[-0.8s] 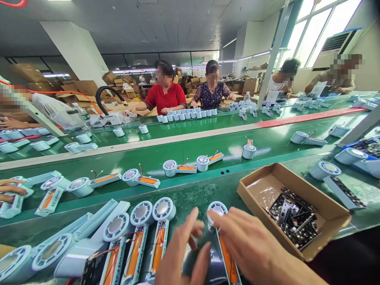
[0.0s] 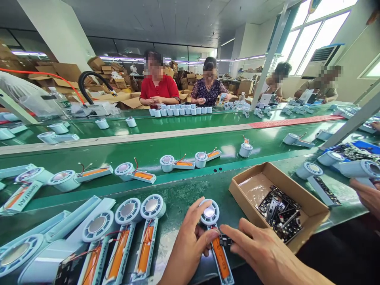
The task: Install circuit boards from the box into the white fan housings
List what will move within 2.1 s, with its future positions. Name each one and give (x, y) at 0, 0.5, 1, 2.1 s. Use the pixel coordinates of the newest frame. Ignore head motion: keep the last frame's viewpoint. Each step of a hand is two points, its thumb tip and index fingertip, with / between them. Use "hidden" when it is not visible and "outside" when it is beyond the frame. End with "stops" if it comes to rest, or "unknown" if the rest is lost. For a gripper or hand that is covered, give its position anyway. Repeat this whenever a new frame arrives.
pale blue-white fan housing: (214, 232) (215, 229) hidden (212, 224)
black circuit board: (228, 241) (238, 251) (230, 240) (220, 236)
right hand: (237, 241)/(222, 229) (235, 256)/(224, 229) (228, 242)/(217, 228) (227, 247)/(223, 224)

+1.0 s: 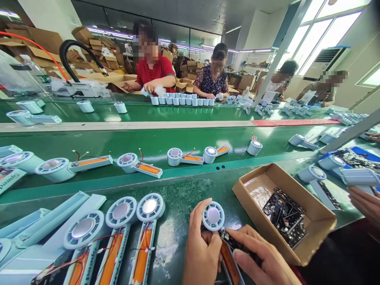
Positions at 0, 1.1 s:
black circuit board: (237, 248) (225, 242)

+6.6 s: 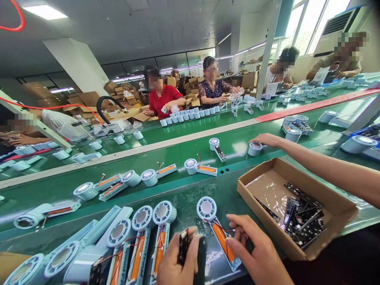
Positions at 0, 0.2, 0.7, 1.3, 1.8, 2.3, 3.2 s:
black circuit board: (185, 246) (190, 229) (187, 241) (199, 246) (201, 245) (201, 246) hidden
left hand: (198, 231)/(195, 225) (200, 220)/(201, 216) (203, 233)/(204, 239) (204, 239)/(207, 232) (205, 241)/(209, 234) (206, 241)/(211, 233) unknown
right hand: (231, 236)/(227, 220) (222, 230)/(216, 220) (212, 230)/(205, 238) (208, 231)/(207, 243) (209, 233)/(208, 245) (211, 232)/(207, 241) (207, 228)/(203, 215)

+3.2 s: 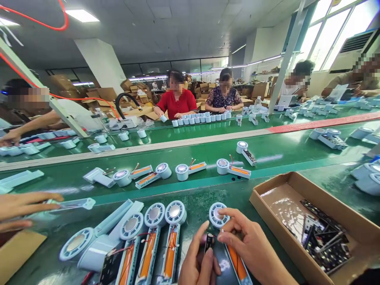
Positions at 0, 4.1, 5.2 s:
right hand: (221, 234)/(217, 220) (232, 240)/(222, 243) (225, 246)/(222, 256)

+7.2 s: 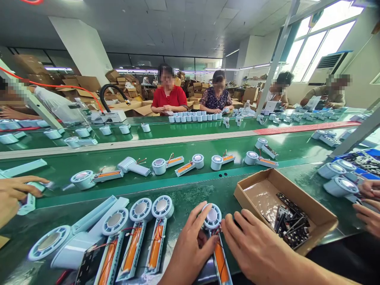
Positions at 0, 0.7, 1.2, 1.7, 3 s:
black circuit board: (235, 229) (235, 243) (231, 248) (220, 243) (226, 259)
left hand: (212, 236)/(213, 207) (213, 231)/(205, 203) (213, 236)/(203, 205) (211, 241)/(201, 207) (212, 237)/(199, 210)
right hand: (229, 247)/(226, 232) (230, 248)/(223, 236) (228, 247)/(222, 233) (223, 249)/(216, 229) (220, 252)/(218, 249)

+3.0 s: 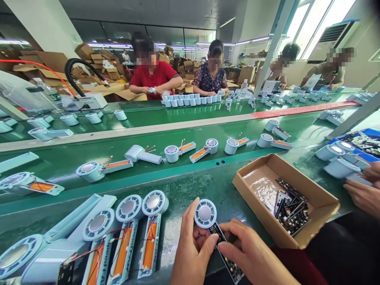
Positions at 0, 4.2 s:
pale blue-white fan housing: (213, 230) (244, 132)
black circuit board: (226, 252) (247, 138)
left hand: (211, 231)/(196, 202) (203, 221)/(204, 220)
right hand: (220, 245)/(217, 241) (224, 213)/(218, 202)

